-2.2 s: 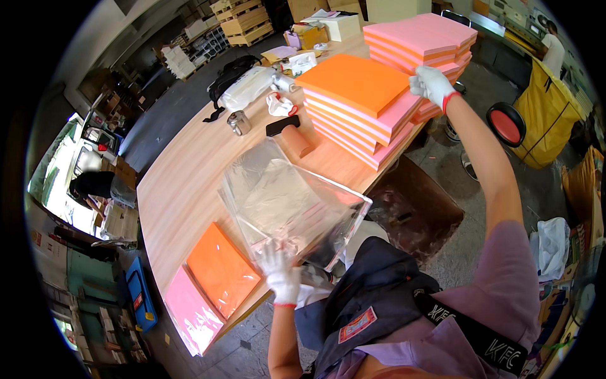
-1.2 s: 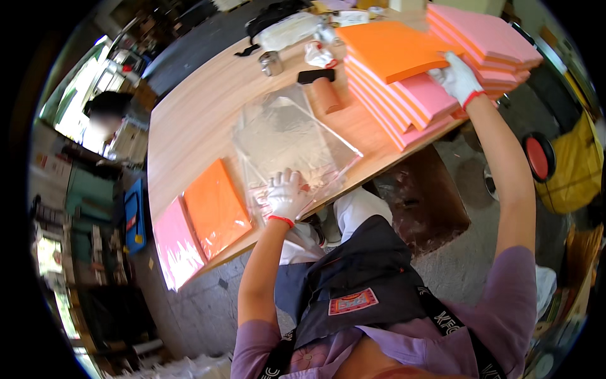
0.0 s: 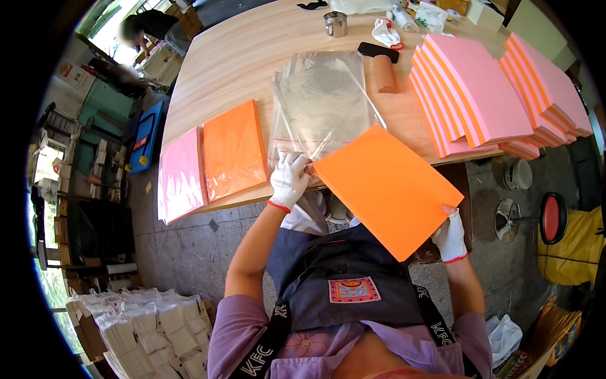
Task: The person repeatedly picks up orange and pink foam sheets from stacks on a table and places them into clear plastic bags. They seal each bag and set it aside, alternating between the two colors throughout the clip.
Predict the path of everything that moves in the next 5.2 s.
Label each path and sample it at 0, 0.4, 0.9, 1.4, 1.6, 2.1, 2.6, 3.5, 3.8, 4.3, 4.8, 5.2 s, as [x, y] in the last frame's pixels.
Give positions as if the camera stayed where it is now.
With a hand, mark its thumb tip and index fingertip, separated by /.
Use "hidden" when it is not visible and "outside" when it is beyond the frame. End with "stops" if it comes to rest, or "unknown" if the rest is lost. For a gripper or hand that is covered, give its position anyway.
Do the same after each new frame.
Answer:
orange foam sheet bundle: [389, 189] [385, 185] [368, 174] [376, 174] [369, 169] [351, 144] [345, 129] [340, 130] [340, 130] [346, 129] [349, 136] [348, 151]
clear plastic bag: [324, 112] [320, 112] [314, 113] [331, 125] [332, 121] [348, 137] [346, 135] [344, 141] [342, 142] [352, 138] [352, 134] [350, 148]
left hand: [302, 167]/[307, 160] [309, 169]/[321, 158] [325, 179]/[334, 176] [342, 199]/[351, 196] [344, 209]/[352, 205] [347, 215]/[351, 217] [320, 206]/[323, 209] [310, 210]/[316, 208] [309, 217]/[308, 218] [317, 203]/[324, 198] [310, 207]/[311, 200] [301, 188]/[307, 195]
right hand: [446, 206]/[437, 195] [441, 205]/[429, 198] [421, 195]/[414, 191] [422, 207]/[416, 198] [411, 204]/[405, 196] [385, 176]/[384, 173] [354, 202]/[348, 200] [322, 216]/[326, 212] [498, 202]/[496, 207] [405, 180]/[393, 168] [395, 188]/[396, 183] [395, 172]/[396, 179]

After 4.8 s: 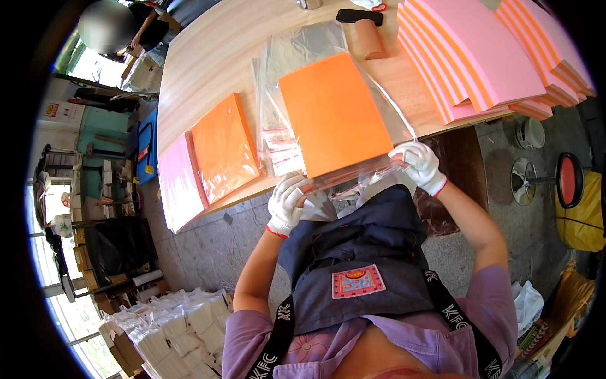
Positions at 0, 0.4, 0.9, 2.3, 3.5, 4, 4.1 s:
orange foam sheet bundle: [334, 114] [339, 129] [339, 128] [219, 151] [224, 152] stops
clear plastic bag: [334, 114] [339, 127] [338, 127] [218, 151] [224, 152] stops
pink foam sheet bundle: [483, 45] [483, 45] [483, 45] [483, 45] [483, 45] [498, 50] [497, 51]
clear plastic bag: hidden hidden hidden [336, 99] [323, 100] stops
left hand: [307, 194]/[308, 186] [298, 174]/[305, 180] [305, 175]/[307, 173] [235, 189]/[223, 176] [291, 146]/[302, 137] [315, 203]/[326, 188] [316, 204]/[327, 189]
right hand: [397, 162]/[397, 157] [396, 144]/[398, 151] [396, 131]/[396, 135] [284, 142]/[281, 127] [496, 96]/[507, 85] [507, 94]/[517, 81] [507, 93]/[518, 81]

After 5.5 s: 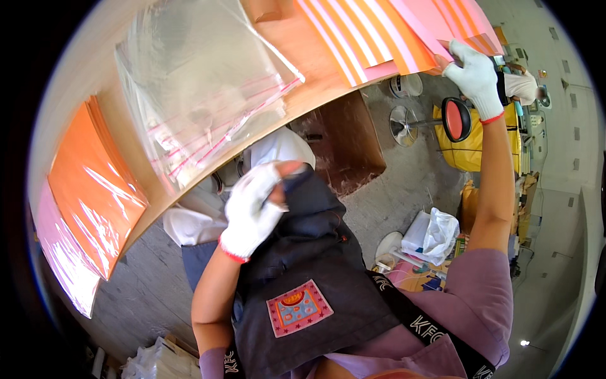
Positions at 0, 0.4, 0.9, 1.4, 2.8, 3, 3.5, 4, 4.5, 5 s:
pink foam sheet bundle: [422, 21] outside [434, 9] outside [300, 123] [293, 122] [274, 126] [235, 108] [240, 107] [212, 81]
clear plastic bag: [208, 85] [208, 85] [208, 85] [208, 85] [193, 51] [188, 52] [171, 65] [173, 70] [223, 87] [215, 86]
left hand: [285, 183]/[298, 158] [419, 37]/[423, 55] [406, 17]/[418, 43] [343, 127]/[340, 109] [177, 133]/[185, 113] [175, 135]/[186, 110] [193, 157]/[160, 148] [203, 164]/[207, 152] [239, 196]/[243, 190] [220, 194]/[223, 194]
right hand: [438, 58]/[440, 42] [432, 55]/[434, 42] [458, 55]/[431, 61] [451, 36]/[435, 30] [357, 133]/[346, 128] [348, 133]/[337, 130] [330, 146]/[324, 141] [284, 127]/[280, 120] [272, 144]/[270, 139] [265, 181]/[251, 179]

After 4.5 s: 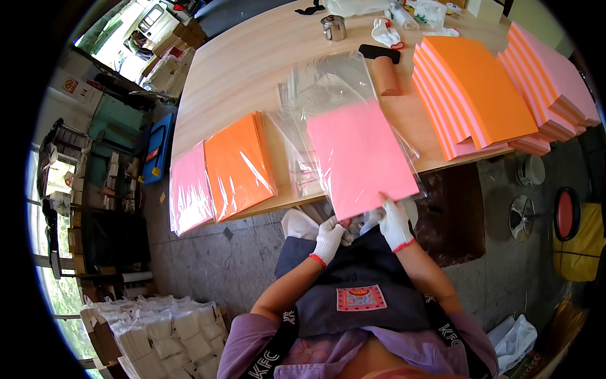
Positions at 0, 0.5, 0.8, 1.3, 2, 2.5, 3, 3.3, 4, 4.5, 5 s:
pink foam sheet bundle: [361, 159] [345, 136] [344, 136] [345, 138] [345, 138] [348, 144] [351, 159] [351, 159] [284, 160] [187, 192] [190, 190]
clear plastic bag: [355, 142] [348, 139] [346, 144] [348, 145] [349, 148] [349, 143] [352, 157] [351, 158] [283, 161] [186, 192] [190, 190]
left hand: [343, 225]/[349, 222] [330, 216]/[332, 218] [326, 215]/[329, 219] [320, 219]/[326, 219] [318, 208]/[326, 200] [319, 212]/[318, 210] [312, 197]/[313, 195] [314, 199]/[321, 198] [257, 213]/[260, 202] [175, 226]/[183, 228] [178, 233]/[165, 228]
right hand: [381, 195]/[381, 191] [362, 216]/[353, 212] [366, 175]/[362, 165] [331, 221]/[335, 218] [433, 216]/[438, 207] [399, 192]/[400, 188] [405, 177]/[406, 181] [382, 202]/[392, 184] [344, 183]/[339, 168] [208, 200]/[220, 196] [282, 215]/[277, 208]

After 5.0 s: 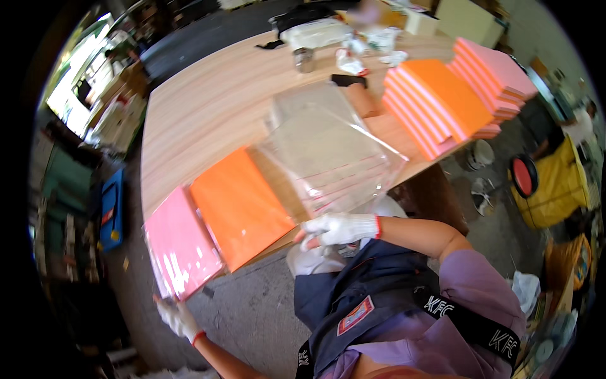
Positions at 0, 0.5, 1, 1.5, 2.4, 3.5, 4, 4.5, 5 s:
orange foam sheet bundle: [447, 95] [447, 95] [449, 98] [449, 95] [448, 87] [449, 97] [399, 220] [391, 190] [382, 183]
clear plastic bag: [331, 161] [331, 161] [338, 163] [343, 160] [348, 159] [337, 147] [334, 141] [331, 139] [319, 147]
left hand: [174, 295]/[155, 292] [329, 239]/[323, 220] [354, 210]/[344, 193] [356, 208]/[346, 190] [453, 113]/[462, 131] [336, 200]/[328, 183] [315, 199]/[317, 188] [319, 192]/[323, 181] [342, 194]/[324, 187]
right hand: [311, 243]/[300, 239] [471, 136]/[477, 123] [471, 136]/[473, 124] [472, 134]/[476, 125] [469, 127]/[470, 117] [487, 116]/[480, 112] [446, 200]/[430, 195] [438, 200]/[427, 192] [425, 200]/[418, 198]

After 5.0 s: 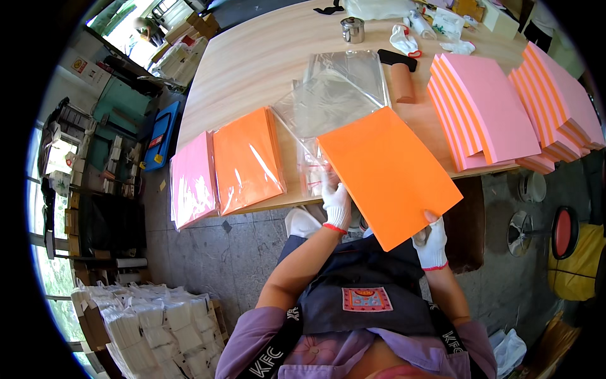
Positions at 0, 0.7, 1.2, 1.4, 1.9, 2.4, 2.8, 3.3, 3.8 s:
orange foam sheet bundle: [389, 175] [372, 167] [363, 138] [361, 138] [362, 141] [362, 141] [360, 139] [358, 149] [360, 147]
clear plastic bag: [331, 121] [363, 143] [361, 139] [361, 142] [362, 147] [365, 150] [362, 148] stops
left hand: [347, 174]/[332, 162] [362, 227]/[366, 228] [338, 214]/[339, 217] [333, 217]/[335, 220] [325, 217]/[330, 221] [325, 232]/[322, 215] [334, 211]/[335, 207] [316, 190]/[318, 197] [333, 192]/[336, 184]
right hand: [429, 211]/[423, 206] [390, 206]/[390, 204] [369, 213]/[364, 202] [371, 179]/[369, 165] [334, 226]/[339, 222] [458, 260]/[460, 256] [408, 187]/[404, 182] [405, 174]/[411, 175] [398, 178]/[393, 164]

